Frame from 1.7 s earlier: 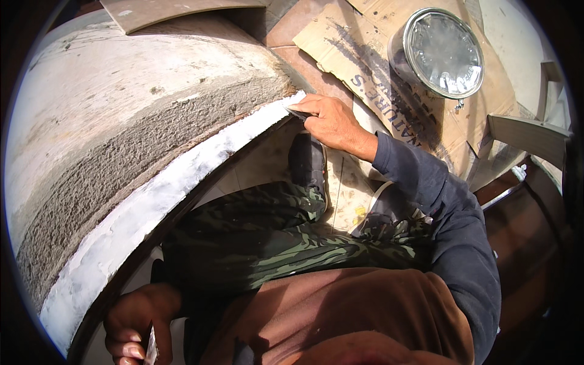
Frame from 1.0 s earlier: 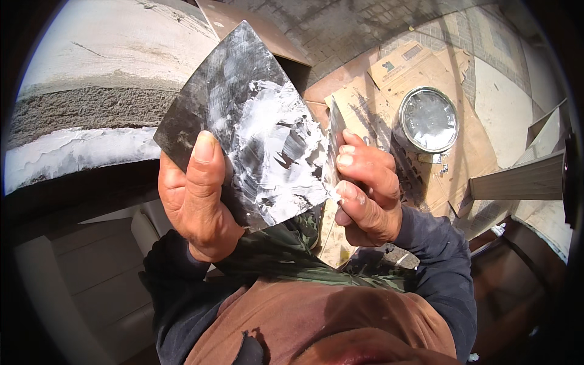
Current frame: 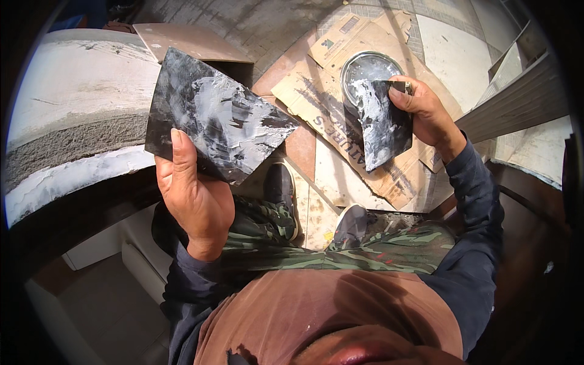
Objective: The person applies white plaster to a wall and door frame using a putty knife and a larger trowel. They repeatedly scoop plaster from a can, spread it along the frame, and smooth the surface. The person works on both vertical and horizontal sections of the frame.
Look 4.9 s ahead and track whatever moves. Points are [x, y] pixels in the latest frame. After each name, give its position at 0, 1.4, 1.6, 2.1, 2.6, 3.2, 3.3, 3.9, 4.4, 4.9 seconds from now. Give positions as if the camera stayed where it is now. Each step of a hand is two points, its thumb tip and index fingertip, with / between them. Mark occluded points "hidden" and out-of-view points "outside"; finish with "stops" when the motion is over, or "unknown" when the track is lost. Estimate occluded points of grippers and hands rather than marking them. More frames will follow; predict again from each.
large metal plastering blade: [214, 114] [394, 119] [393, 154] [355, 102] [361, 95] [358, 86] [360, 77] [349, 79] [352, 78] [322, 58]
small metal putty scraper: [383, 120] [438, 160] [444, 178] [402, 178] [409, 122] [386, 133] [372, 139] [377, 97] [386, 117] [405, 122]
round metal can lid: [371, 77] [428, 117] [431, 147] [393, 154] [392, 174] stops
left hand: [173, 137]/[184, 107] [369, 89]/[386, 95] [378, 127]/[394, 132] [335, 89]/[348, 88] [349, 90]/[346, 80] [347, 79]/[345, 70] [345, 71]/[343, 63] [338, 71]/[337, 69] [339, 75]/[338, 69] [319, 56]/[316, 54]
right hand: [396, 89]/[381, 91] [455, 126]/[454, 118] [457, 143]/[456, 139] [404, 151]/[409, 143] [428, 119]/[429, 108] [402, 119]/[399, 109] [390, 121]/[387, 112] [387, 103]/[380, 89] [390, 96]/[382, 95] [398, 88]/[406, 94]

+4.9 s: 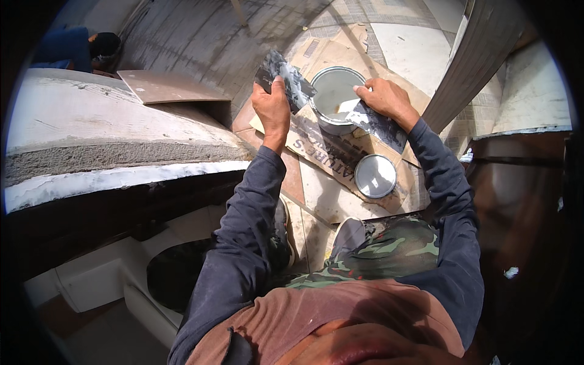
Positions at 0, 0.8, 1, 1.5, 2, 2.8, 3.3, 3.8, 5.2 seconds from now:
large metal plastering blade: [286, 80] [277, 88] [288, 90] [312, 84] [300, 85] [288, 88] [318, 85] [321, 85] [301, 79]
small metal putty scraper: [376, 123] [393, 116] [429, 125] [420, 150] [399, 134] [402, 120] [436, 135] [401, 144] [362, 71]
plaster-coated stirring stick: [347, 107] [347, 97] [364, 84] [367, 94] [349, 96] [356, 99] [376, 90] [360, 96] [353, 104]
left hand: [282, 78]/[280, 78] [264, 85]/[267, 88] [280, 85]/[280, 85] [308, 81]/[308, 81] [295, 81]/[296, 86] [280, 82]/[283, 86] [310, 79]/[312, 75] [315, 79]/[317, 80] [280, 75]/[289, 70]
right hand: [362, 93]/[371, 98] [367, 91]/[368, 92] [403, 85]/[399, 85] [403, 106]/[399, 101] [377, 101]/[376, 98] [379, 88]/[380, 93] [413, 85]/[408, 88] [385, 101]/[386, 100] [365, 87]/[349, 82]

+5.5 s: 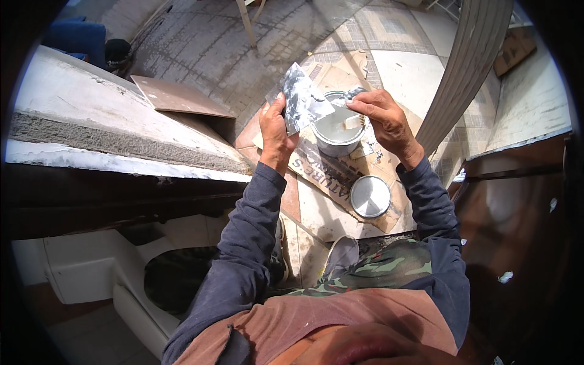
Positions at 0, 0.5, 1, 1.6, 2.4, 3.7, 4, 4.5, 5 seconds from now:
large metal plastering blade: [300, 99] [307, 95] [299, 102] [289, 97] [302, 106] [96, 124] [100, 120] [102, 117] [104, 113]
small metal putty scraper: [354, 95] [358, 90] [367, 81] [366, 84] [365, 90] [269, 183] [262, 188] [258, 187] [265, 183]
left hand: [278, 94]/[285, 91] [284, 93]/[287, 89] [285, 94]/[288, 90] [272, 96]/[276, 94] [285, 97]/[291, 95] [104, 109]/[127, 92] [105, 104]/[123, 93] [107, 98]/[125, 93] [110, 101]/[133, 86]
right hand: [364, 109]/[351, 99] [369, 108]/[353, 97] [363, 113]/[347, 113] [362, 103]/[346, 108] [364, 118]/[353, 119] [276, 188]/[275, 188] [270, 192]/[267, 190] [269, 191]/[258, 184] [273, 189]/[265, 184]

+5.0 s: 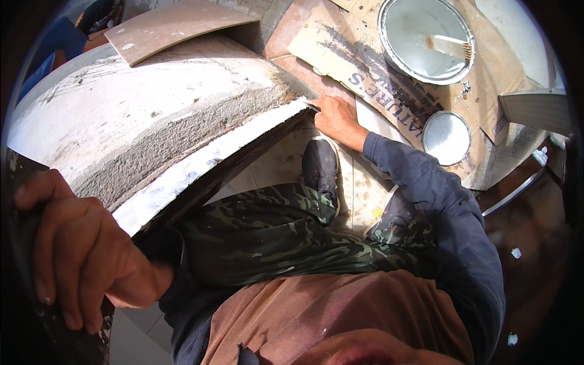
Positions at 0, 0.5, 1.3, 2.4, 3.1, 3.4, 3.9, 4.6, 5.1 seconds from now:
large metal plastering blade: [38, 260] [37, 259] [39, 258] [42, 256] [46, 251] [45, 247] [45, 245] [45, 239] [62, 248]
small metal putty scraper: [312, 106] [299, 118] [305, 102] [308, 114] [316, 109] [315, 106] [315, 101] [306, 111] [304, 114]
left hand: [31, 211]/[26, 185] [30, 206]/[26, 190] [31, 206]/[29, 173] [30, 204]/[36, 158] [30, 197]/[38, 142] [29, 198]/[40, 139] [27, 202]/[44, 132] [27, 195]/[61, 112] [35, 186]/[61, 96]
right hand: [323, 115]/[312, 106] [311, 118]/[300, 111] [321, 114]/[305, 102] [320, 121]/[304, 110] [324, 120]/[317, 106] [324, 115]/[314, 106] [324, 107]/[316, 99] [315, 120]/[302, 108] [318, 120]/[301, 110]

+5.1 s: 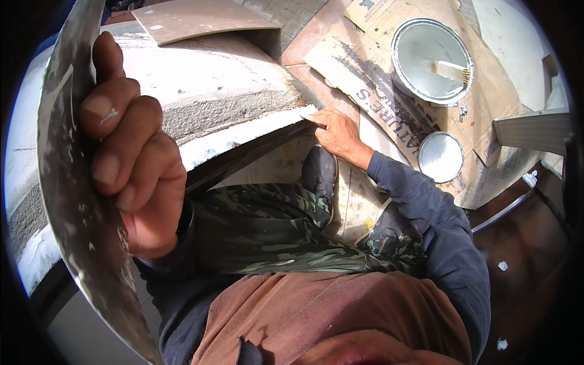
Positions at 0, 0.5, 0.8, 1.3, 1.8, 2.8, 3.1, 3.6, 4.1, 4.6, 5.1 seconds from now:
large metal plastering blade: [73, 178] [108, 183] [147, 180] [131, 186] [152, 180] [176, 160] [187, 157] [141, 149] [83, 116] [100, 120] [213, 37]
small metal putty scraper: [312, 120] [322, 125] [310, 125] [313, 121] [320, 115] [322, 113] [308, 124] [318, 114] [318, 139] [320, 117] [447, 87]
left hand: [67, 103]/[127, 29] [68, 103]/[130, 25] [78, 101]/[139, 19] [74, 109]/[143, 18] [76, 100]/[138, 18] [79, 99]/[120, 42] [84, 98]/[122, 41] [83, 109]/[139, 24] [72, 95]/[129, 17] [66, 83]/[130, 9] [114, 40]/[150, 2]
right hand: [324, 128]/[310, 117] [329, 133]/[319, 119] [322, 130]/[309, 117] [321, 128]/[309, 114] [328, 121]/[325, 116] [336, 123]/[326, 111] [323, 134]/[307, 120] [325, 121]/[318, 111] [331, 124]/[328, 124] [329, 113]/[327, 99] [451, 87]/[438, 58]

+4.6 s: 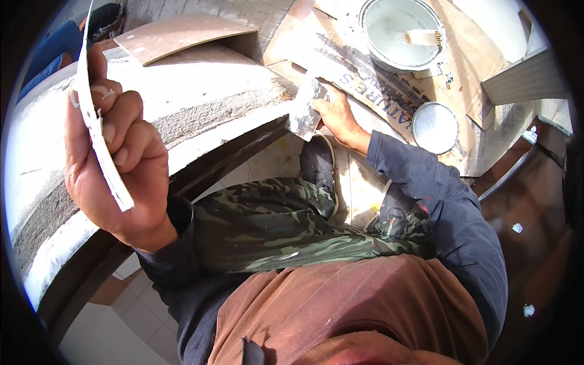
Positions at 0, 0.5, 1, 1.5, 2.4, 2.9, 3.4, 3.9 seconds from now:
large metal plastering blade: [96, 128] [180, 46] [158, 122] [171, 149] [282, 30] [175, 99] [202, 73] [353, 2]
small metal putty scraper: [307, 108] [407, 43] [320, 109] [317, 119] [487, 78] [311, 109] [344, 91] [431, 22]
left hand: [65, 101]/[109, 36] [101, 63]/[124, 28] [69, 164]/[70, 115] [81, 178]/[84, 140] [165, 17]/outside [152, 107]/[91, 95] [134, 94]/[135, 66] outside
right hand: [315, 102]/[311, 90] [410, 41]/[392, 19] [329, 116]/[324, 109] [322, 119]/[313, 100] [485, 92]/[494, 59] [319, 121]/[315, 112] [358, 108]/[351, 92] [438, 42]/[418, 38]

